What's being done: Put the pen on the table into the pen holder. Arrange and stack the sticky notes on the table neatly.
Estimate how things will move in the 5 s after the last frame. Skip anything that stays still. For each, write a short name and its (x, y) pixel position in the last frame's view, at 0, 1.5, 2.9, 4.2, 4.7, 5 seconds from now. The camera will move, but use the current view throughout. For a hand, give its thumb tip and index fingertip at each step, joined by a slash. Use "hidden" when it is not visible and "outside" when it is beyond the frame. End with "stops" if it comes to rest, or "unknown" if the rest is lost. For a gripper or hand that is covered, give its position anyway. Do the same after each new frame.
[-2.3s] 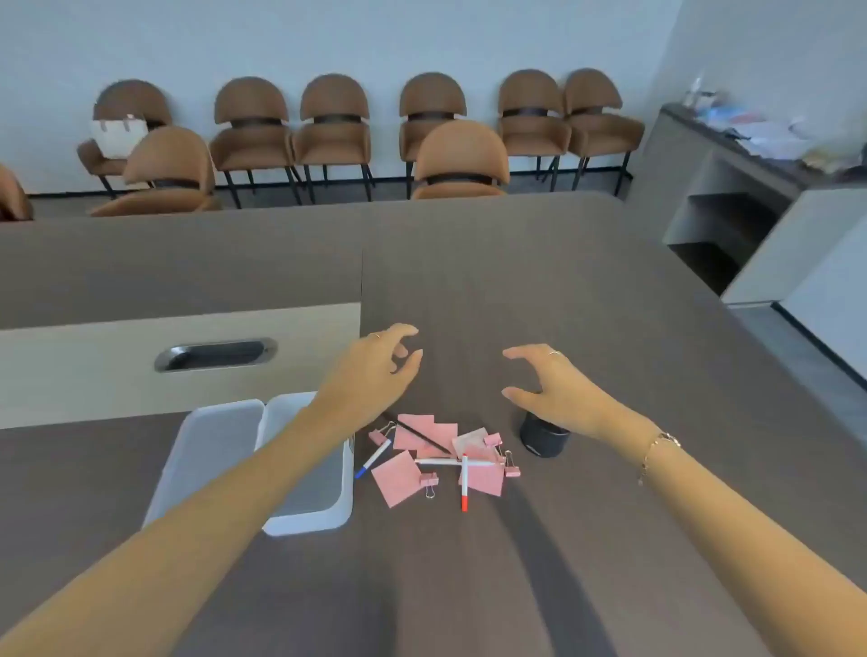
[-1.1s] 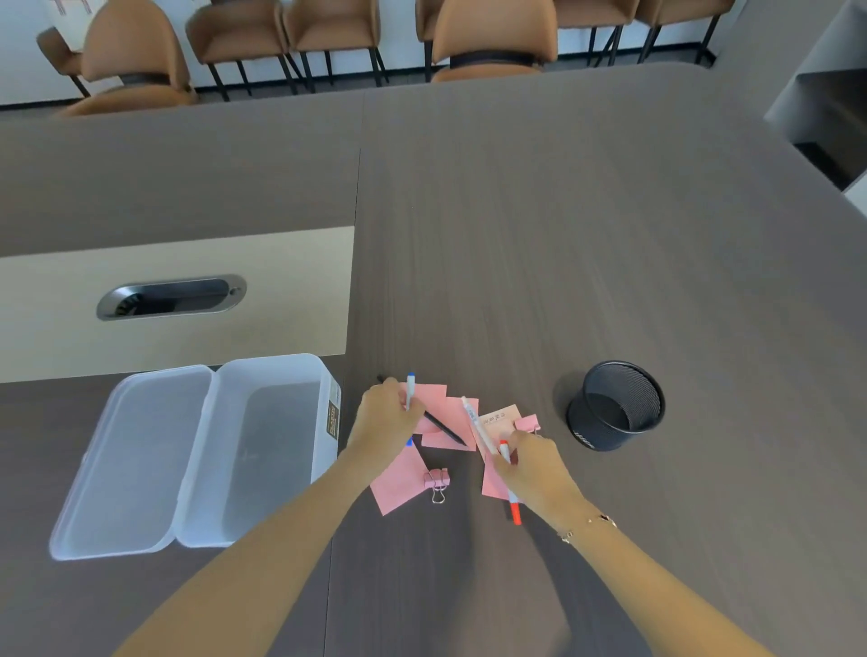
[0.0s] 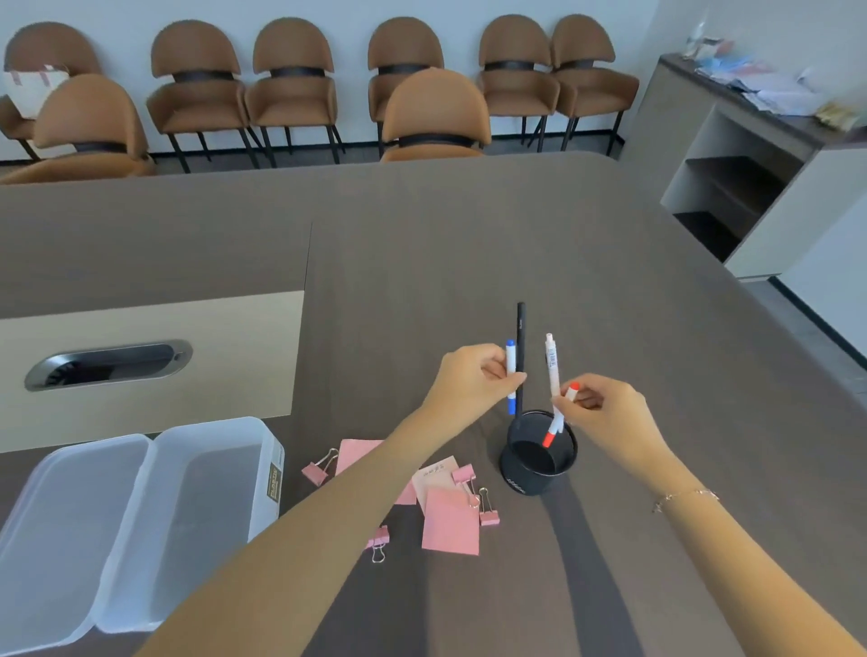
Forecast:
blue-capped white marker: (511, 375) (536, 451) stops
black pen: (520, 352) (542, 413) stops
white pen: (553, 373) (530, 460) stops
red-capped white marker: (559, 415) (551, 460) stops
pink sticky notes: hidden (344, 533) (366, 469) (387, 458) (382, 476) (383, 472)
pink sticky note pad: (356, 455) (356, 455) (371, 438) hidden hidden hidden
pale pink sticky note pad: (435, 478) (435, 478) (441, 454) hidden hidden hidden
pink sticky note pad: (451, 520) (437, 514) (460, 442) hidden hidden hidden
left hand: (522, 376)/(513, 378) (336, 518)/(326, 503) (374, 466)/(359, 436) (389, 464)/(385, 449) (376, 478)/(379, 464) (369, 473)/(370, 461)
right hand: (558, 399)/(562, 407) (459, 582)/(455, 538) (455, 448)/(455, 444) (392, 463)/(393, 460) (395, 480)/(389, 474) (403, 477)/(398, 469)

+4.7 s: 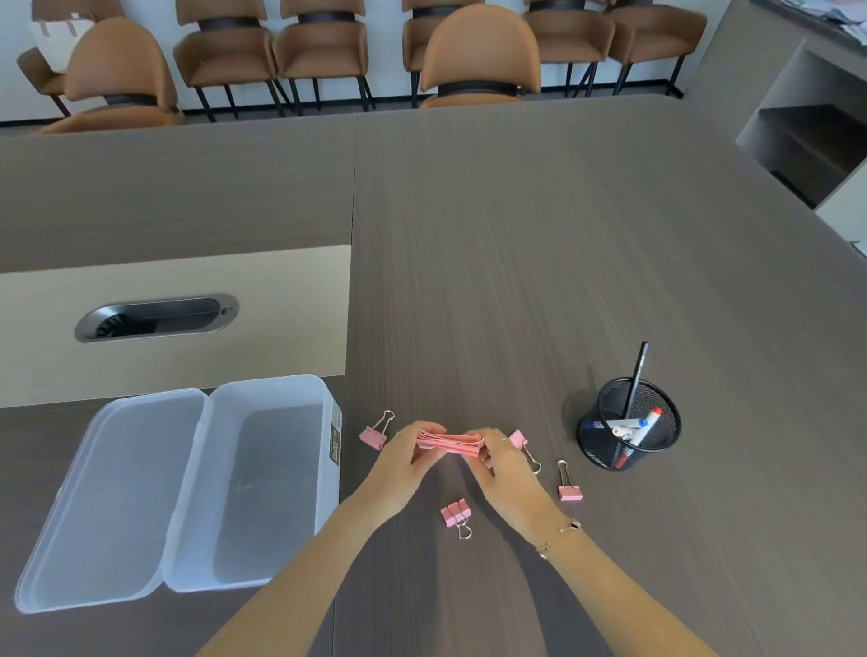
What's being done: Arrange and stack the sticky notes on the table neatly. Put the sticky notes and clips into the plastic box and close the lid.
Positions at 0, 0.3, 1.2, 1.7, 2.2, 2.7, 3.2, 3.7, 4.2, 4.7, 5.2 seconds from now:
pink sticky notes: (450, 443) (450, 438) (285, 436) (303, 439) stops
pink binder clip: (374, 436) (374, 436) (374, 436) (374, 436) (392, 435) (412, 434) (450, 501) (303, 402) (225, 544) (200, 563) (200, 563)
pink binder clip: (457, 515) (457, 515) (457, 515) (457, 515) (457, 515) (457, 515) (458, 511) (321, 407) (241, 543) (244, 557) (244, 557)
pink binder clip: (519, 442) (519, 442) (519, 442) (519, 442) (519, 442) (519, 442) (511, 442) (434, 398) (362, 452) (285, 509) (285, 509)
pink binder clip: (569, 490) (569, 490) hidden hidden hidden (550, 465) (502, 435) (447, 402) (382, 460) (321, 513) (321, 513)
left hand: (445, 445)/(445, 429) (436, 439)/(434, 426) (263, 448)/(274, 446) (269, 416)/(269, 405) (399, 441)/(391, 398) (412, 452)/(420, 452) (472, 522)/(463, 499) (332, 397)/(327, 396) (234, 545)/(236, 542) (240, 511)/(250, 503) (132, 466)/(57, 467)
right hand: (466, 447)/(459, 441) (474, 445)/(467, 436) (469, 429)/(440, 428) (499, 453)/(475, 446) (538, 489)/(560, 462) (562, 505)/(553, 489) (502, 459)/(518, 430) (417, 407)/(428, 400) (280, 464)/(271, 453) (289, 472)/(280, 453) (302, 463)/(326, 422)

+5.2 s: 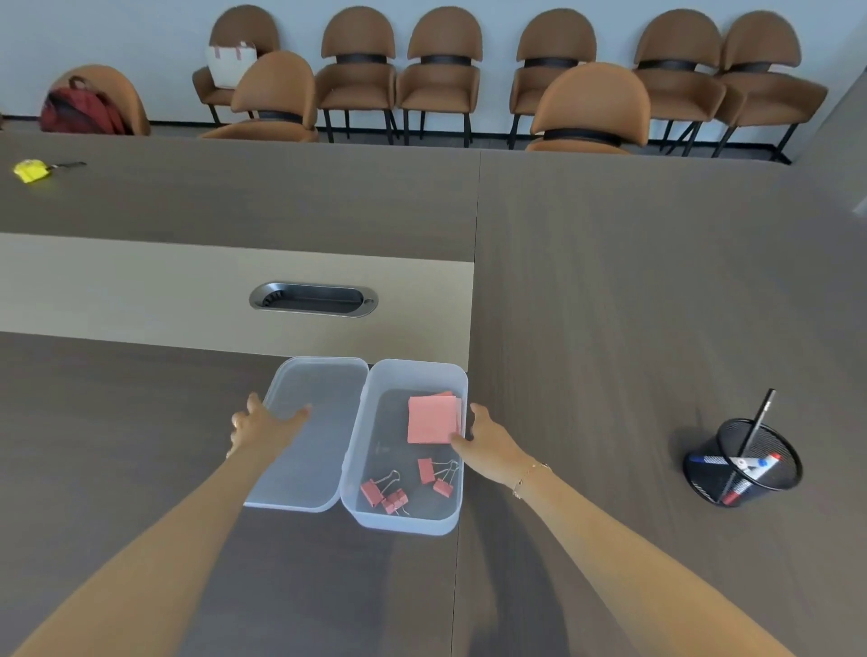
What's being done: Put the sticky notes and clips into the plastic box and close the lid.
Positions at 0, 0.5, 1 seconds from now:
translucent plastic box with hinged lid: (359, 442) (356, 428) (407, 445)
left hand: (312, 409)/(254, 399) (247, 337)/(264, 376) (392, 419)/(375, 378)
right hand: (452, 433)/(467, 405) (449, 441)/(457, 426) (473, 383)/(479, 406)

